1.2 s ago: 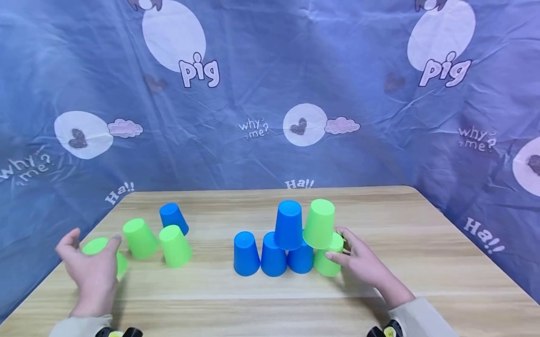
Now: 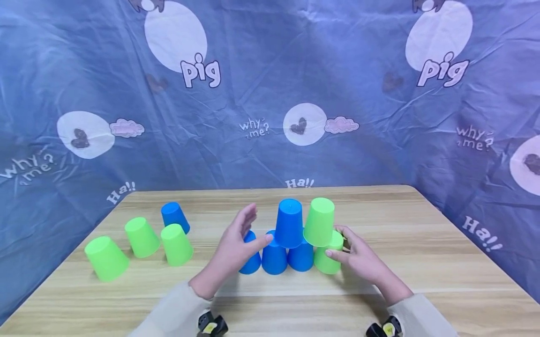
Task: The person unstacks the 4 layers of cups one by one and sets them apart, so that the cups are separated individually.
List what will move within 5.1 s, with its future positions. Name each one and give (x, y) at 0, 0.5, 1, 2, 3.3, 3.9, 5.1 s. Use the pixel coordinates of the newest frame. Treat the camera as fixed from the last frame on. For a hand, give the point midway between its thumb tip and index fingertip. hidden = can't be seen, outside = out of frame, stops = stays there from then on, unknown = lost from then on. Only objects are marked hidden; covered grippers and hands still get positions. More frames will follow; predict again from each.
blue plastic cup: (289, 223) (289, 223) (290, 222) (285, 218) (210, 215) (156, 225) (137, 260)
left hand: (267, 219) (287, 217) (291, 216) (293, 214) (212, 212) (155, 221) (131, 258)

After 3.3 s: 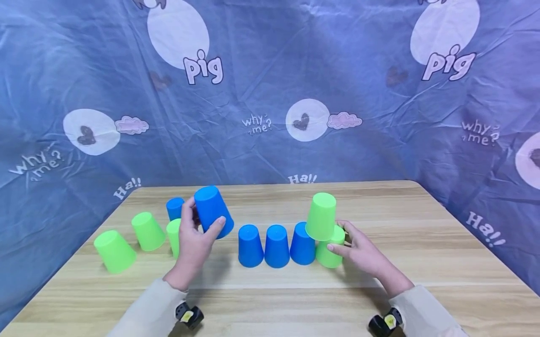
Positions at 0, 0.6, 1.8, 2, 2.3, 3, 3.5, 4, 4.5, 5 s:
blue plastic cup: (213, 212) (162, 221) (144, 254) stops
left hand: (216, 209) (161, 217) (138, 252) (140, 253) (141, 254) (127, 242) (169, 227) (241, 217) (287, 218) (316, 219)

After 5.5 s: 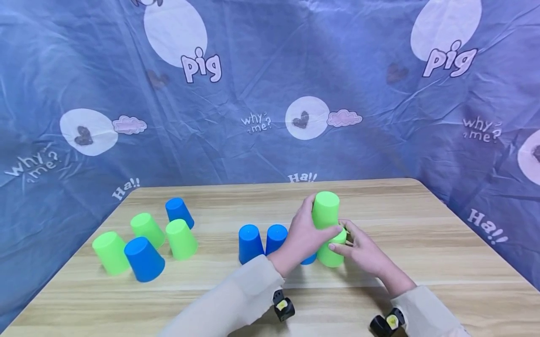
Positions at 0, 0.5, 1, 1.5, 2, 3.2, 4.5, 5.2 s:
green plastic cup: (326, 213) (326, 212) (316, 207) (291, 193) (247, 179) (210, 204) (209, 215) (211, 213)
left hand: (336, 209) (337, 210) (328, 204) (300, 187) (252, 172) (211, 201) (208, 215) (225, 191)

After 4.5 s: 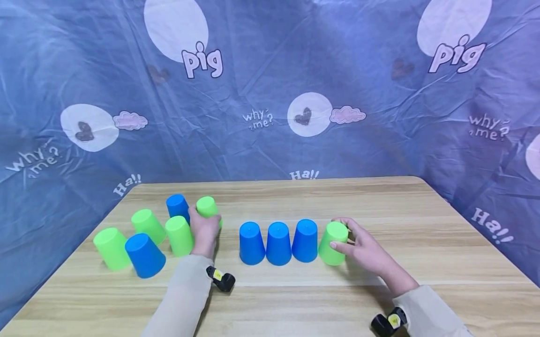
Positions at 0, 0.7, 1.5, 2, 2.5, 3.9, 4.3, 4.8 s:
blue plastic cup: (251, 242) (251, 242) (251, 242) (253, 244) (251, 243) (214, 218) (168, 199) (119, 192)
left hand: (209, 212) (226, 188) (259, 223) (262, 232) (263, 235) (219, 207) (169, 184) (115, 177)

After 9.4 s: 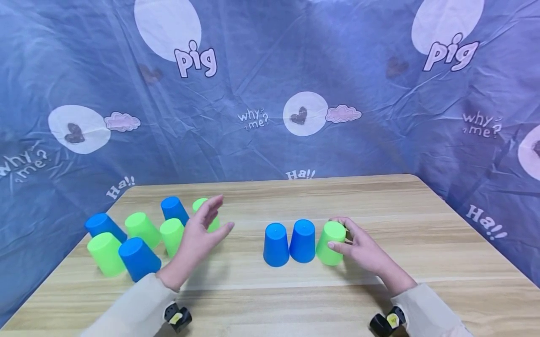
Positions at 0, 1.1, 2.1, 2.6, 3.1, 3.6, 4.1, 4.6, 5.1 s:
blue plastic cup: (276, 244) (276, 244) (276, 245) (273, 244) (259, 246) (243, 248) (224, 261) (194, 268) (174, 265)
left hand: (231, 211) (280, 236) (285, 235) (282, 234) (267, 236) (251, 238) (231, 249) (198, 255) (176, 253)

